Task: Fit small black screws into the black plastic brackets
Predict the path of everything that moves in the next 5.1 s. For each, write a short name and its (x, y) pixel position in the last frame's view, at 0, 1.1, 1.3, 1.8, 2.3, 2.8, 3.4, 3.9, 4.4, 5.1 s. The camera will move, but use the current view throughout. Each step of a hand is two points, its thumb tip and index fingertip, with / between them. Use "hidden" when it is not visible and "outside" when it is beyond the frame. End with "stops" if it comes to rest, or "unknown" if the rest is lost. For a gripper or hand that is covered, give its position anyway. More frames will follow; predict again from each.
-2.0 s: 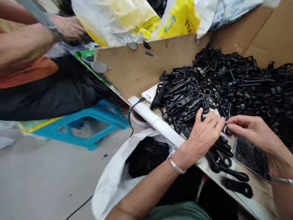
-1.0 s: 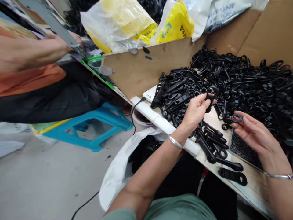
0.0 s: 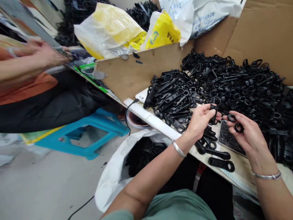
black plastic bracket with ring end: (213, 113) (222, 129) (223, 130) (222, 132) (222, 133) (220, 131) (221, 132) (212, 133) (195, 121) (193, 121)
small black plastic ring: (232, 118) (231, 126) (230, 128) (228, 131) (227, 132) (225, 132) (224, 131) (242, 144) hidden hidden
left hand: (219, 110)/(218, 108) (229, 129)/(236, 124) (230, 132)/(236, 126) (229, 134)/(237, 133) (228, 135)/(233, 130) (226, 134)/(232, 126) (223, 137)/(228, 128) (216, 132)/(220, 130) (194, 122)/(198, 117) (193, 123)/(201, 118)
right hand: (232, 115)/(231, 112) (229, 126)/(227, 119) (230, 128)/(228, 118) (228, 130)/(224, 124) (227, 135)/(222, 126) (225, 132)/(220, 123) (225, 136)/(224, 125) (228, 137)/(226, 123) (204, 119)/(202, 114) (209, 113)/(209, 115)

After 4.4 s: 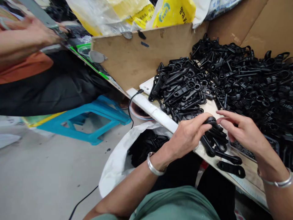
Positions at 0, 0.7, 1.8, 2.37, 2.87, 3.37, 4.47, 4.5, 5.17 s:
black plastic bracket with ring end: (210, 122) (205, 121) (232, 132) (234, 140) (236, 144) (234, 141) (234, 142) (234, 142) (209, 120)
small black plastic ring: hidden (223, 120) (261, 137) (255, 144) (244, 144) (243, 142) (239, 141) (239, 140) hidden
left hand: (210, 124)/(213, 118) (206, 123)/(215, 119) (231, 137)/(235, 130) (245, 152)/(249, 140) (252, 158)/(252, 144) (240, 151)/(250, 141) (244, 151)/(243, 141) (244, 151)/(243, 141) (209, 124)/(213, 110)
right hand: (219, 120)/(214, 114) (223, 112)/(221, 114) (265, 127)/(252, 125) (256, 145)/(257, 137) (248, 138)/(246, 140) (242, 149)/(244, 138) (238, 150)/(240, 137) (238, 150)/(241, 137) (222, 117)/(219, 109)

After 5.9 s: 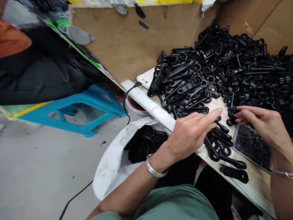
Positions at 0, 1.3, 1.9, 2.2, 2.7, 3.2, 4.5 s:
black plastic bracket with ring end: (216, 120) (223, 121) (231, 138) (235, 145) (237, 147) stops
small black plastic ring: hidden hidden (247, 141) (248, 143) (247, 149) (249, 148) (246, 149)
left hand: (216, 125)/(221, 112) (231, 134)/(230, 112) (241, 155)/(246, 130) (251, 161)/(253, 137) (250, 157)/(253, 141) (248, 160)/(248, 135) (247, 158)/(246, 147)
right hand: (238, 112)/(233, 111) (230, 123)/(227, 124) (251, 146)/(245, 132) (253, 145)/(246, 135) (247, 157)/(247, 146) (250, 157)/(255, 144) (243, 157)/(253, 149)

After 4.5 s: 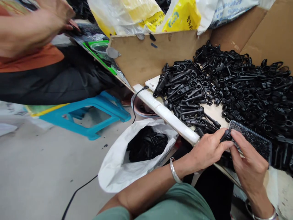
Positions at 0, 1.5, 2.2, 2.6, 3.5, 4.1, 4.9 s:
black plastic bracket with ring end: hidden hidden hidden (227, 86) (263, 175) (254, 189) (257, 192)
small black plastic ring: hidden hidden (269, 147) (277, 160) (268, 179) (261, 187) (262, 194)
left hand: (231, 142)/(231, 136) (206, 111)/(206, 113) (221, 100)/(219, 102) (224, 80)/(227, 85) (276, 191)/(267, 165) (273, 205)/(272, 188) (256, 207)/(266, 186)
right hand: (229, 144)/(232, 131) (218, 105)/(217, 102) (270, 146)/(268, 138) (276, 163)/(274, 151) (262, 181)/(269, 170) (258, 191)/(264, 181) (259, 197)/(257, 185)

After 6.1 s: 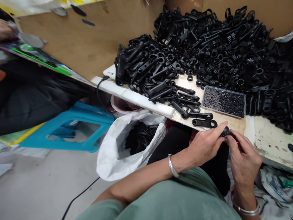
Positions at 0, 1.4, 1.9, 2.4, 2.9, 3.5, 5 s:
black plastic bracket with ring end: (224, 132) (228, 149) (228, 148) (229, 146) (224, 143) (225, 141) (228, 139)
small black plastic ring: (227, 131) hidden hidden hidden (226, 143) (232, 142) (232, 138)
left hand: (223, 138)/(228, 123) (228, 160)/(234, 138) (229, 153)/(230, 142) (229, 146)/(231, 131) (224, 139)/(227, 131) (223, 144)/(223, 139) (226, 145)/(226, 135)
right hand: (228, 137)/(229, 130) (229, 150)/(226, 143) (229, 150)/(226, 142) (229, 148)/(230, 139) (228, 145)/(227, 138) (235, 142)/(233, 137) (231, 143)/(234, 133)

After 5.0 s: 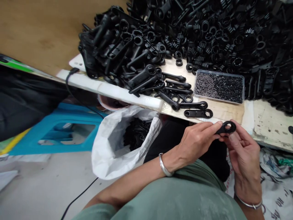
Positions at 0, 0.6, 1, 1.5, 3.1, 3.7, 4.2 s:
black plastic bracket with ring end: (224, 128) (228, 131) (222, 130) (228, 133) (221, 137) (224, 134) (219, 129)
small black plastic ring: (229, 127) (232, 130) (230, 127) (235, 131) hidden (231, 132) (227, 130)
left hand: (222, 136)/(222, 125) (222, 138)/(224, 126) (227, 138)/(230, 129) (228, 135)/(227, 127) (218, 134)/(220, 120) (228, 146)/(230, 122) (221, 137)/(225, 119)
right hand: (228, 133)/(231, 121) (223, 134)/(231, 121) (230, 136)/(234, 121) (233, 135)/(237, 124) (224, 139)/(228, 127) (227, 137)/(234, 127) (225, 134)/(232, 127)

